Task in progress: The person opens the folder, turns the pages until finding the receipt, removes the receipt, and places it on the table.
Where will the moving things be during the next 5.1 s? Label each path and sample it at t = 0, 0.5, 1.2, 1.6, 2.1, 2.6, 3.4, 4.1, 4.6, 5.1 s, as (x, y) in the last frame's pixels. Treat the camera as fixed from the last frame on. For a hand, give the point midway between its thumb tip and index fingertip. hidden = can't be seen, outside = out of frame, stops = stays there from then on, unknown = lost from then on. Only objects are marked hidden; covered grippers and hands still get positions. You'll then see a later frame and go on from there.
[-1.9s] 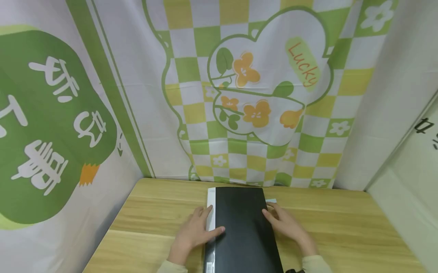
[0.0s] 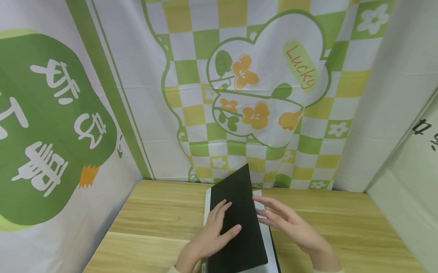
black folder: (238, 226) (227, 226) (221, 227) (213, 229) (207, 230) (205, 229) (201, 233) (204, 236) stops
left hand: (238, 211) (240, 210) (231, 209) (222, 204) (209, 203) (187, 203) (154, 219) (157, 238) (180, 229) (197, 218)
right hand: (263, 204) (248, 210) (242, 203) (237, 206) (259, 201) (272, 204) (267, 205) (265, 206) (263, 207) (261, 208)

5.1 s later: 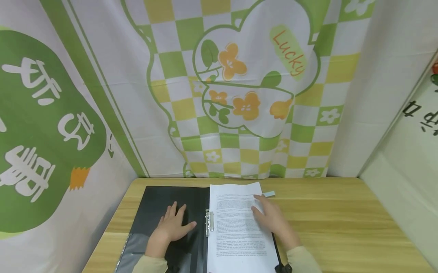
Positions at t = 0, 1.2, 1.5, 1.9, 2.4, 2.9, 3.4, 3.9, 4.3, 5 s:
printed white page: (241, 227) (239, 225) (240, 224) (239, 224) (238, 224) (237, 223) (233, 222) (222, 223) (216, 221) (213, 226)
left hand: (193, 213) (209, 227) (209, 223) (217, 211) (235, 204) (241, 201) (238, 201) (225, 201) (221, 206) (222, 211)
right hand: (256, 200) (257, 187) (257, 188) (253, 188) (252, 191) (245, 196) (242, 196) (237, 199) (238, 203) (244, 200)

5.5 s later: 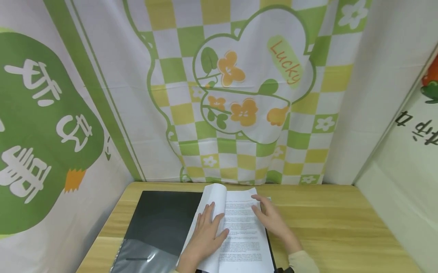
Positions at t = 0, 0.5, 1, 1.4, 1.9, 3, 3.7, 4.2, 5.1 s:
printed white page: (205, 228) (190, 228) (183, 233) stops
printed white page: (241, 231) (241, 231) (241, 231) (241, 231) (239, 235) (231, 230) (220, 228) (217, 230) (212, 231)
left hand: (228, 221) (219, 219) (213, 218) (212, 219) (210, 222) (211, 216) (210, 219) (209, 220) (206, 224)
right hand: (255, 200) (259, 202) (257, 202) (256, 202) (258, 199) (254, 190) (253, 190) (257, 191) (259, 190)

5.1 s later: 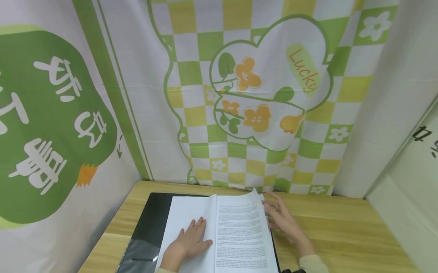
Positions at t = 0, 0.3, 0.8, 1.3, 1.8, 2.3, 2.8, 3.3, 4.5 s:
printed white page: (242, 233) (242, 233) (241, 232) (240, 231) (240, 230) (236, 231) (234, 229) (229, 229) (220, 231)
left hand: (212, 228) (210, 226) (211, 221) (214, 216) (222, 208) (227, 205) (230, 206) (234, 209) (229, 217)
right hand: (268, 197) (265, 198) (260, 200) (257, 201) (253, 202) (249, 203) (244, 206) (240, 209) (235, 214)

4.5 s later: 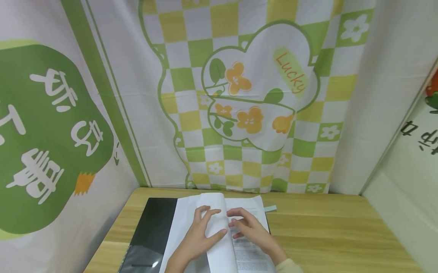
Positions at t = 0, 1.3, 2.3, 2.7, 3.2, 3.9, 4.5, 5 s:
printed white page: (218, 233) (206, 232) (206, 232) (196, 234) stops
printed white page: (248, 241) (248, 241) (248, 241) (248, 241) (248, 241) (248, 241) (258, 232) (253, 231)
left hand: (226, 218) (216, 223) (225, 224) (218, 222) (220, 223) (218, 229) unknown
right hand: (232, 215) (263, 204) (264, 205) (264, 206) (264, 205) (263, 208) (263, 206) (264, 205)

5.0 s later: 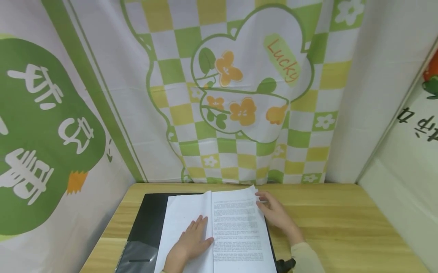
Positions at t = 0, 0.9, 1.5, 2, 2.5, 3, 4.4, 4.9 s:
printed white page: (240, 230) (239, 229) (239, 228) (235, 227) (232, 226) (228, 227) (217, 227) (215, 228)
left hand: (213, 226) (213, 231) (213, 220) (222, 212) (227, 208) (225, 204) (225, 215) (223, 222)
right hand: (259, 197) (259, 194) (255, 194) (246, 196) (238, 199) (233, 202) (226, 209) (233, 205)

